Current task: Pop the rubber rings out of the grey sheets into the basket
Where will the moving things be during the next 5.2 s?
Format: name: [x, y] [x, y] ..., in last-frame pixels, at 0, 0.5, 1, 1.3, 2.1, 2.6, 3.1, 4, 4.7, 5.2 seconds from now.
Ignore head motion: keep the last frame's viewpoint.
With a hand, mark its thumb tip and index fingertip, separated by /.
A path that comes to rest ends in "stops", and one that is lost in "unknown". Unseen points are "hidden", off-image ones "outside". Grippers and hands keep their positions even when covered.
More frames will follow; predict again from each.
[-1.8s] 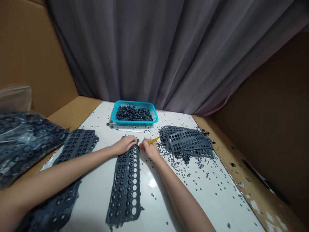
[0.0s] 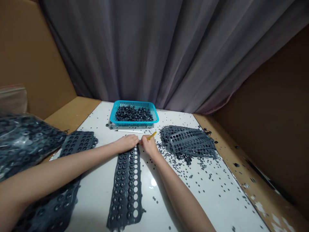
yellow craft knife: [150, 137] [154, 137] [151, 136] [146, 132] [149, 135] [166, 134] [173, 139] [171, 151] [176, 138] [180, 139]
handful of black rubber rings: hidden hidden hidden hidden hidden [139, 126] [138, 132] [133, 133] [138, 137] [137, 138]
black rubber ring: hidden hidden hidden hidden hidden hidden [141, 136] [141, 141] [150, 130] [152, 128]
left hand: [136, 143]/[136, 146] [136, 135]/[138, 136] [136, 140]/[138, 139] [136, 140]/[137, 141] [135, 129]/[133, 131] [140, 121]/[144, 122] [135, 123]/[146, 117] [128, 127]/[138, 118] [138, 134]/[147, 124] [139, 134]/[149, 126]
right hand: [144, 138]/[142, 145] [145, 137]/[142, 142] [144, 136]/[141, 141] [142, 134]/[141, 140] [143, 135]/[140, 140] [154, 121]/[157, 122] [150, 129]/[162, 126] [142, 140]/[156, 134] [151, 131]/[165, 128] [154, 129]/[167, 127]

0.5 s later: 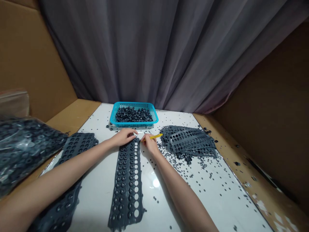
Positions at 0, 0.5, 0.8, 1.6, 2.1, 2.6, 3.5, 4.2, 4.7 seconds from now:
yellow craft knife: [154, 137] [151, 136] [146, 132] [149, 135] [165, 133] [171, 137] [169, 149] [174, 136] [178, 137]
handful of black rubber rings: hidden hidden hidden hidden [139, 126] [137, 131] [132, 133] [137, 137] [136, 138]
black rubber ring: hidden hidden hidden hidden hidden [140, 136] [140, 141] [149, 129] [151, 127]
left hand: [136, 135]/[137, 136] [136, 140]/[138, 139] [136, 140]/[137, 142] [134, 130]/[133, 131] [139, 121]/[143, 122] [134, 123]/[145, 116] [127, 127]/[137, 118] [137, 134]/[145, 124] [138, 133]/[148, 126]
right hand: [145, 137]/[141, 142] [144, 136]/[141, 141] [142, 134]/[141, 140] [142, 135]/[140, 140] [152, 120]/[155, 122] [149, 128]/[160, 125] [141, 139]/[154, 134] [150, 130]/[163, 127] [152, 128]/[165, 126]

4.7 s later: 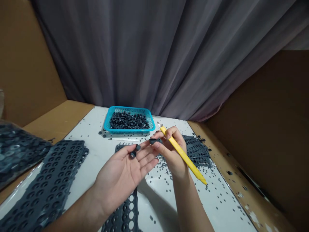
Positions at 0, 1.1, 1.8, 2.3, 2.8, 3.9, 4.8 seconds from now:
yellow craft knife: [182, 154] [228, 152] [153, 123] [152, 149] outside outside outside
grey rubber sheet: [122, 198] [122, 198] [122, 198] [122, 198] [122, 198] [123, 193] [123, 189]
black rubber ring: [153, 141] [200, 128] hidden hidden hidden hidden hidden
left hand: [137, 146]/[148, 137] [143, 142]/[145, 139] unknown
right hand: [154, 142]/[168, 140] [202, 129]/[219, 132] [145, 119]/[153, 119] [144, 139]/[141, 137] [139, 229]/outside outside [137, 231]/outside

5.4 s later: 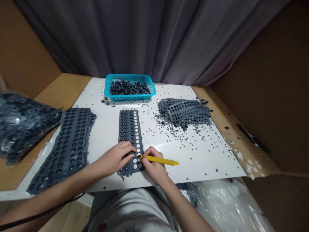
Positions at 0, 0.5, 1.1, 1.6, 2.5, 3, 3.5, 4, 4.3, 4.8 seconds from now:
yellow craft knife: [160, 160] [158, 161] [157, 155] [156, 156] [150, 176] [160, 164] [153, 159] [147, 161] [152, 160] [155, 159]
handful of black rubber rings: hidden hidden hidden hidden [119, 144] [126, 144] [130, 146] [129, 151] [130, 152] [131, 154]
left hand: [132, 154]/[136, 153] [133, 156]/[135, 159] [133, 149]/[136, 149] [134, 150]/[135, 154] [123, 138]/[127, 139] [125, 136]/[132, 133] [126, 134]/[138, 132] [129, 136]/[140, 131] [131, 138]/[140, 132] [136, 144]/[137, 147]
right hand: [144, 157]/[145, 159] [143, 157]/[145, 159] [143, 153]/[144, 154] [143, 152]/[144, 154] [138, 162]/[140, 162] [145, 148]/[153, 149] [139, 145]/[147, 146] [135, 149]/[140, 150] [135, 148]/[145, 148] [136, 148]/[148, 147]

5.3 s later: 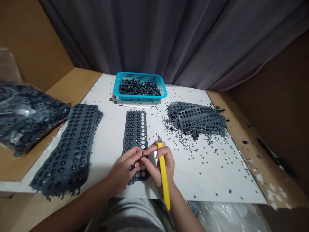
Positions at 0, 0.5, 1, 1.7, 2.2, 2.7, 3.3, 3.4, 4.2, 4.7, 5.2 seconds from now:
yellow craft knife: [164, 175] [167, 174] [167, 178] [163, 171] [156, 172] [154, 175] [154, 175] [154, 175] [159, 174] [180, 173] [164, 157]
handful of black rubber rings: [137, 162] [138, 155] [138, 157] [135, 158] [129, 152] [130, 153] [129, 152] [129, 152] hidden hidden hidden
left hand: [143, 151]/[142, 156] [144, 156]/[143, 153] [144, 157]/[141, 156] [135, 151]/[136, 151] [126, 146]/[137, 131] [129, 149]/[138, 131] [130, 142]/[138, 133] [129, 142]/[137, 133] [136, 62]/[137, 66] [132, 134]/[134, 132] [138, 154]/[140, 150]
right hand: [145, 156]/[158, 160] [149, 157]/[160, 160] [150, 157]/[160, 165] [150, 148]/[156, 151] [142, 155]/[153, 155] [141, 157]/[151, 159] [142, 157]/[151, 160] [142, 157]/[151, 160] [148, 157]/[155, 162] [162, 161]/[153, 159] [150, 153]/[150, 155]

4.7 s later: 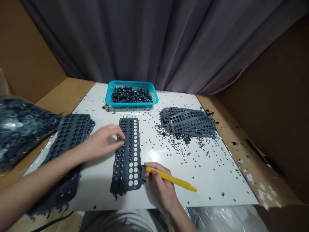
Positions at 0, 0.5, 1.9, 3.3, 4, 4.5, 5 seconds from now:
yellow craft knife: [171, 179] [156, 163] [157, 156] [155, 149] [151, 146] [151, 144] [153, 144]
left hand: [123, 143]/[125, 140] [130, 162]/[133, 158] [128, 152]/[130, 151] [130, 148]/[131, 148] [132, 150]/[131, 153] [128, 134]/[129, 135] [131, 146]/[134, 144]
right hand: [153, 168]/[145, 166] [142, 160]/[142, 162] [142, 155]/[142, 157] [142, 149]/[142, 150] [139, 147]/[140, 151] [140, 147]/[141, 150] [140, 144]/[140, 146]

